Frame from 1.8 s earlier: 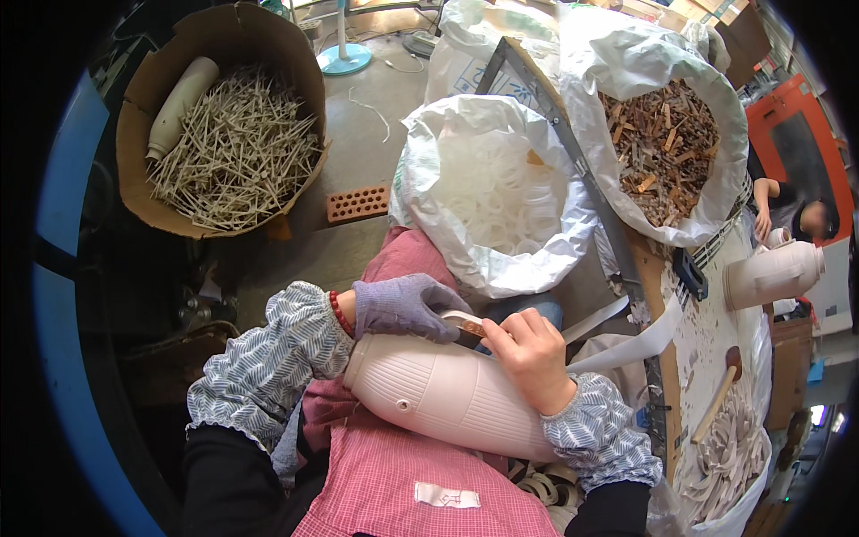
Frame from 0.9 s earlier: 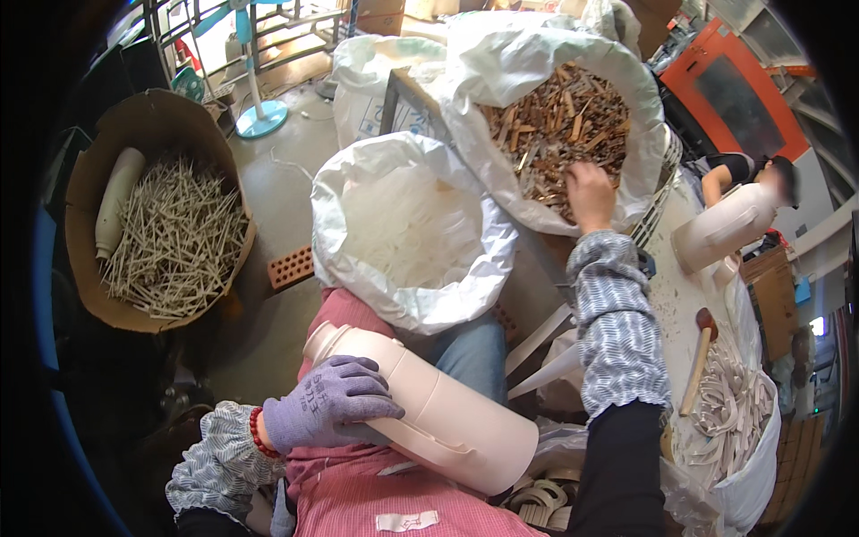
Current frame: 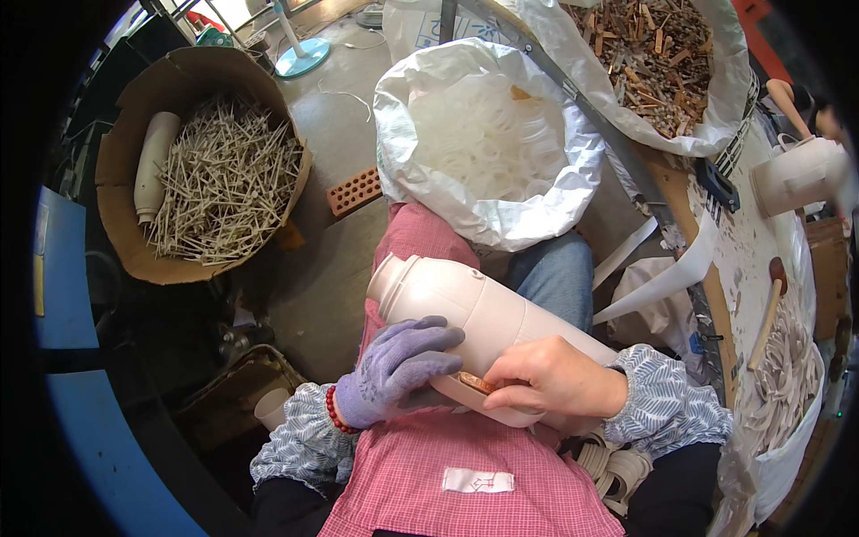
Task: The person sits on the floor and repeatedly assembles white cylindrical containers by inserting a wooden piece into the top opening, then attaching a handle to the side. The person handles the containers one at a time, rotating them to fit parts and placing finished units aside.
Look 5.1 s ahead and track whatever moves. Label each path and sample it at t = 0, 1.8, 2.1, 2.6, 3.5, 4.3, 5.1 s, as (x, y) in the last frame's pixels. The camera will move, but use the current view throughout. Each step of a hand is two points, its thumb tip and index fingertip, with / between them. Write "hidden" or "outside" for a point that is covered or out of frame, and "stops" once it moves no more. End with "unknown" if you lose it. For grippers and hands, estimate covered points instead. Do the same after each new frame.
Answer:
pale pink thermos shell: (490, 329) (638, 291) (637, 278) (602, 304) (603, 275) (768, 402) (607, 386)
small copper-colored handle insert: (472, 383) (671, 218) (674, 211) (583, 203) (521, 131) hidden hidden
wooden-handled mallet: (768, 310) (734, 305) (750, 333) stops
round pink base cap: hidden hidden hidden (690, 389) (676, 297) hidden hidden
left hand: (452, 403)/(462, 359) (580, 165)/(604, 146) (579, 165)/(599, 139) (461, 213)/(474, 190) (362, 192)/(379, 159) (612, 253)/(645, 264) (518, 518)/(535, 481)
right hand: (488, 407)/(491, 387) (744, 334)/(748, 334) (600, 448)/(603, 455) (682, 410)/(695, 394) (655, 312)/(643, 291) (751, 420)/(745, 427) (620, 306)/(612, 275)

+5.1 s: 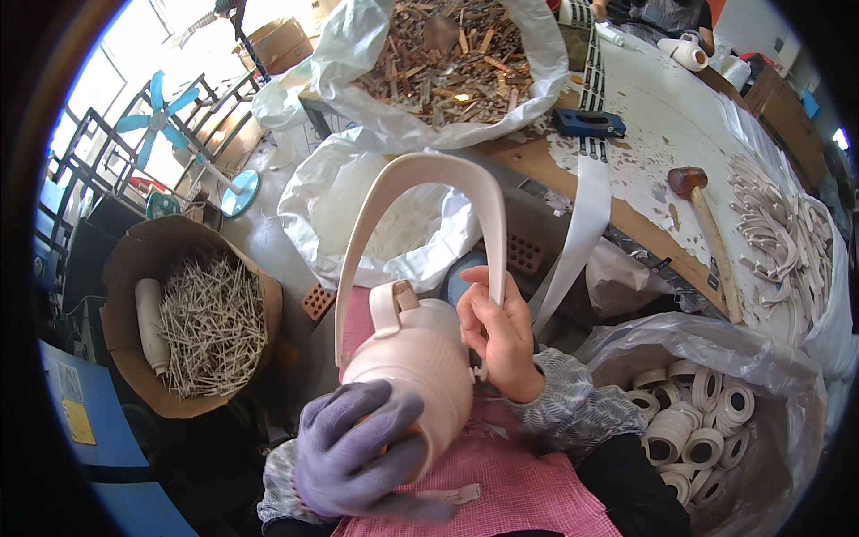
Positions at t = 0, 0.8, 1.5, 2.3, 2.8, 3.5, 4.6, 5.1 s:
pale pink thermos shell: (409, 369) (471, 401) (355, 305) (714, 83) stops
pale pink thermos shell: hidden hidden hidden hidden hidden hidden (339, 507) (255, 430)
curved pink carrying handle: (429, 170) (422, 250) (88, 414) (746, 75) (746, 75) (746, 75) hidden hidden
long strip of black labels: (592, 148) (592, 148) (592, 148) (578, 165) (580, 119) (580, 192) (598, 175) (598, 175)
blue and black tool: (588, 124) (588, 124) (588, 124) (588, 124) (588, 124) (572, 133) hidden hidden
left hand: (426, 504)/(398, 462) (368, 368)/(393, 369) (268, 304)/(251, 246) (578, 248)/(572, 250) (580, 253)/(578, 252) (559, 329)/(557, 327) (340, 493)/(330, 493) (291, 465)/(279, 472)
right hand: (474, 298)/(458, 276) (479, 358)/(459, 334) (457, 190)/(440, 175) (606, 76)/(603, 86) (590, 39)/(585, 24) (587, 155)/(584, 126) (600, 181)/(606, 166) (480, 243)/(480, 238)

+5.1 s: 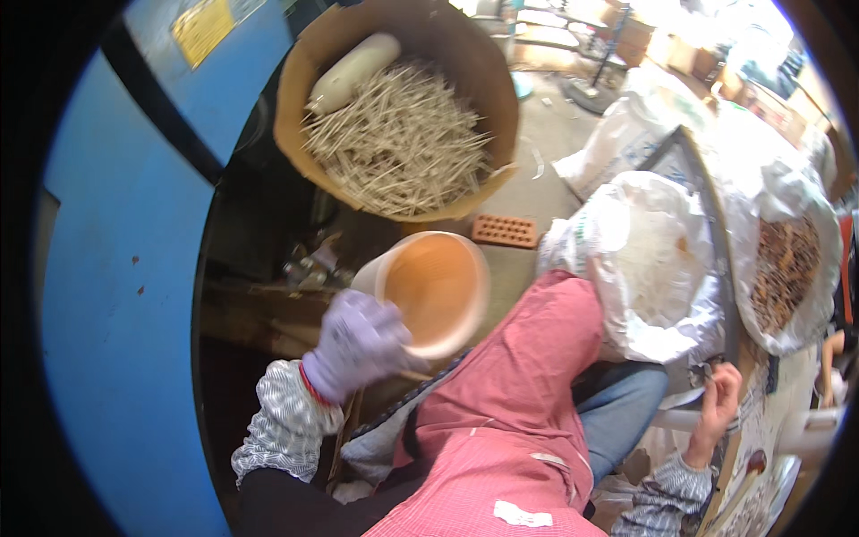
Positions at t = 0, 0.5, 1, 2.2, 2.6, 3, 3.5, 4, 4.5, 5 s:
pale pink thermos shell: (416, 295) (659, 384) (623, 371) (628, 376) (630, 375) (630, 377) (628, 379) (629, 382) (580, 293) (528, 273)
small black label sticker: (711, 365) (637, 410) (630, 383) (642, 371) (638, 370) (637, 367) (637, 366) (599, 384) hidden hidden
left hand: (412, 360)/(392, 354) (615, 396)/(631, 385) (678, 305)/(680, 284) (629, 353)/(681, 286) (635, 346)/(681, 316) (630, 362)/(680, 315) (631, 363)/(681, 315) (704, 288)/(702, 260) (555, 196)/(537, 147) (468, 165)/(453, 177)
right hand: (709, 382)/(714, 382) (638, 408)/(646, 408) (640, 385)/(644, 388) (652, 372)/(653, 381) (650, 378)/(654, 386) (643, 371)/(643, 379) (640, 370)/(645, 378) (655, 361)/(652, 346) (602, 337)/(608, 329) (634, 290)/(638, 287)

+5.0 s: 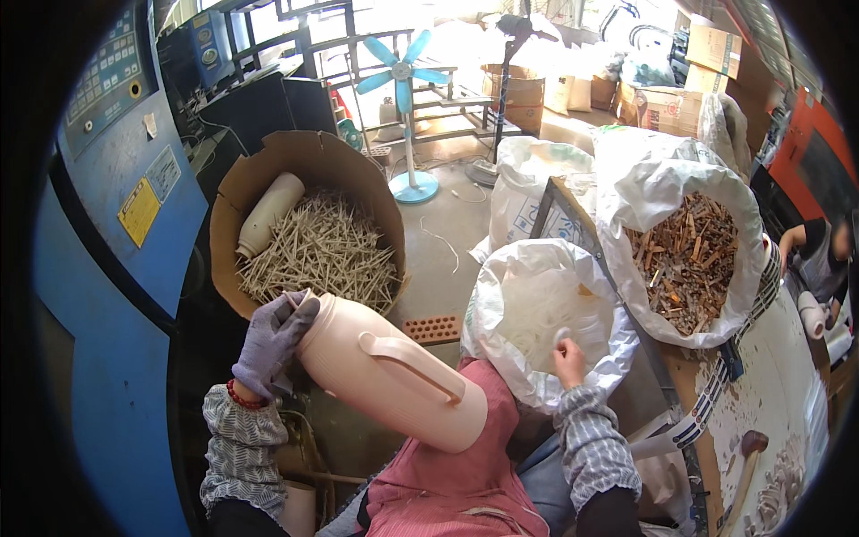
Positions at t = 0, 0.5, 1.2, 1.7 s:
pale pink thermos shell: (387, 372) (302, 305) (549, 377) (569, 362)
translucent plastic ring: (562, 337) (598, 345) (708, 394) (657, 397)
left hand: (316, 303)/(316, 312) (301, 240)/(274, 224) (618, 463)/(657, 453) (624, 419)/(658, 361)
right hand: (555, 350)/(559, 346) (588, 358)/(594, 357) (702, 408)/(696, 418) (650, 411)/(653, 394)

